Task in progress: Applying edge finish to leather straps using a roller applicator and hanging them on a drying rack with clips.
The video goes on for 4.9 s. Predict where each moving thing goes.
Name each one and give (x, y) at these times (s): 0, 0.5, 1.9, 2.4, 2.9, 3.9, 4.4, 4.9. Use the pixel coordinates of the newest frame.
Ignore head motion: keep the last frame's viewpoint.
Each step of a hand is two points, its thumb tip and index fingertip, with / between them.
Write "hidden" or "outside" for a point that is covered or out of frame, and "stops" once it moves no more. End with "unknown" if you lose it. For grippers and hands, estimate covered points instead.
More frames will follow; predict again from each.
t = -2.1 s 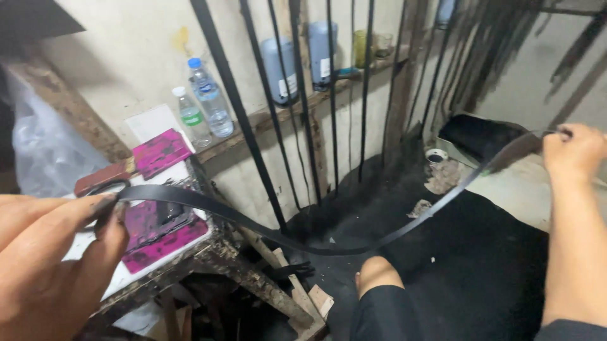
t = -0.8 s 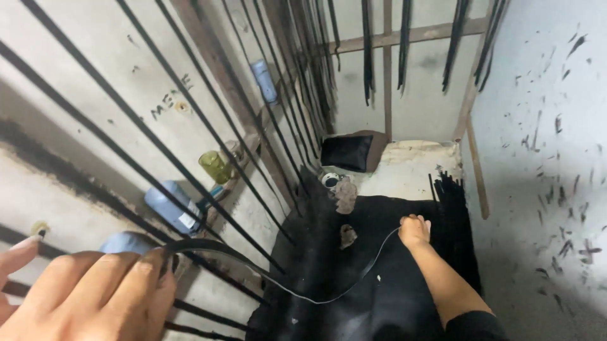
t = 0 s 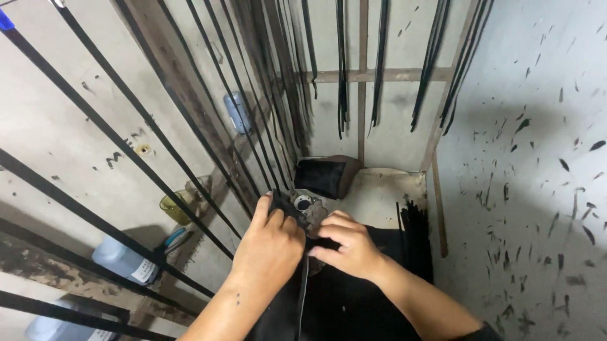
black leather strap: (303, 294) (340, 272) (355, 105) (376, 72) (379, 47) outside outside outside
right hand: (307, 247)/(314, 236) (311, 226)/(312, 227) (363, 62)/(363, 57) (382, 16)/(381, 11) outside outside outside outside

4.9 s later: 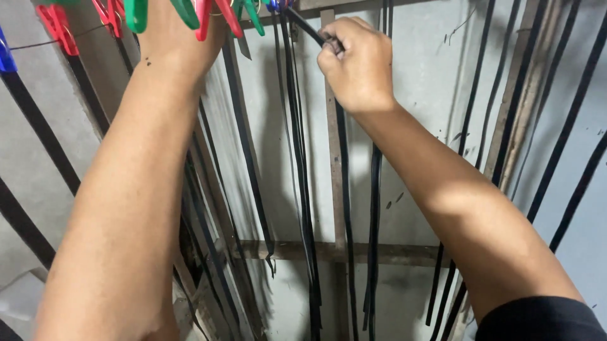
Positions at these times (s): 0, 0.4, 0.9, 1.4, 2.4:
black leather strap: (346, 194) (340, 192) (338, 191) (322, 188) (293, 188)
left hand: (206, 12)/(200, 5) (204, 18)/(200, 10) (207, 13)/(210, 9) (211, 0)/(219, 3) (226, 38)/(230, 30)
right hand: (332, 50)/(322, 40) (329, 42)/(320, 25) (320, 45)/(315, 36) (305, 56)/(294, 35) (290, 65)/(283, 45)

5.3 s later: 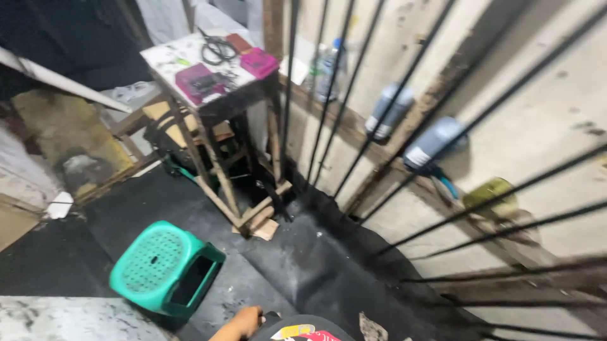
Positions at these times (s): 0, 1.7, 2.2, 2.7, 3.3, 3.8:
left hand: (267, 319)/(262, 317) (190, 215)/(194, 221) (169, 175)/(164, 165) (167, 157)/(167, 152) (164, 130)/(159, 125) (165, 131)/(161, 128)

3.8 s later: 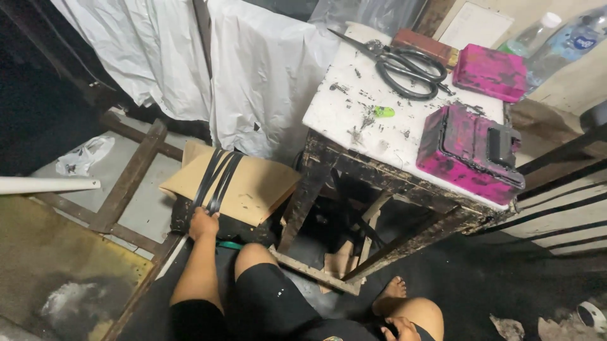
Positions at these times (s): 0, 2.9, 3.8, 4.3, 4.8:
black leather strap: (222, 186) (302, 263) (374, 322) (401, 315) (372, 209)
left hand: (216, 213)/(205, 210) (279, 176)/(280, 152) (418, 254)/(425, 227) (438, 270)/(445, 238) (344, 217)/(346, 182)
right hand: (382, 326)/(385, 318) (413, 292)/(416, 305) (467, 230)/(449, 238) (502, 258)/(491, 251) outside

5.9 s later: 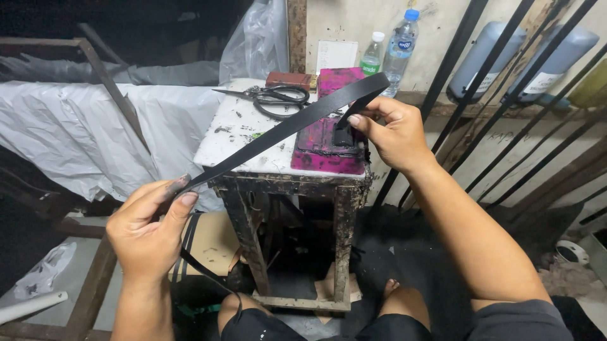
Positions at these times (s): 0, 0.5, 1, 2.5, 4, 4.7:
black leather strap: (209, 174) (189, 168) (150, 154) (214, 140) (207, 143) (217, 139)
left hand: (191, 192)/(181, 182) (171, 186)/(161, 175) (117, 176)/(108, 167) (244, 137)/(246, 121) (321, 134)/(324, 126) (330, 135)/(322, 137)
right hand: (352, 118)/(355, 117) (349, 118)/(350, 118) (344, 123)/(337, 114) (333, 131)/(327, 128) (390, 129)/(389, 129) (464, 140)/(460, 136)

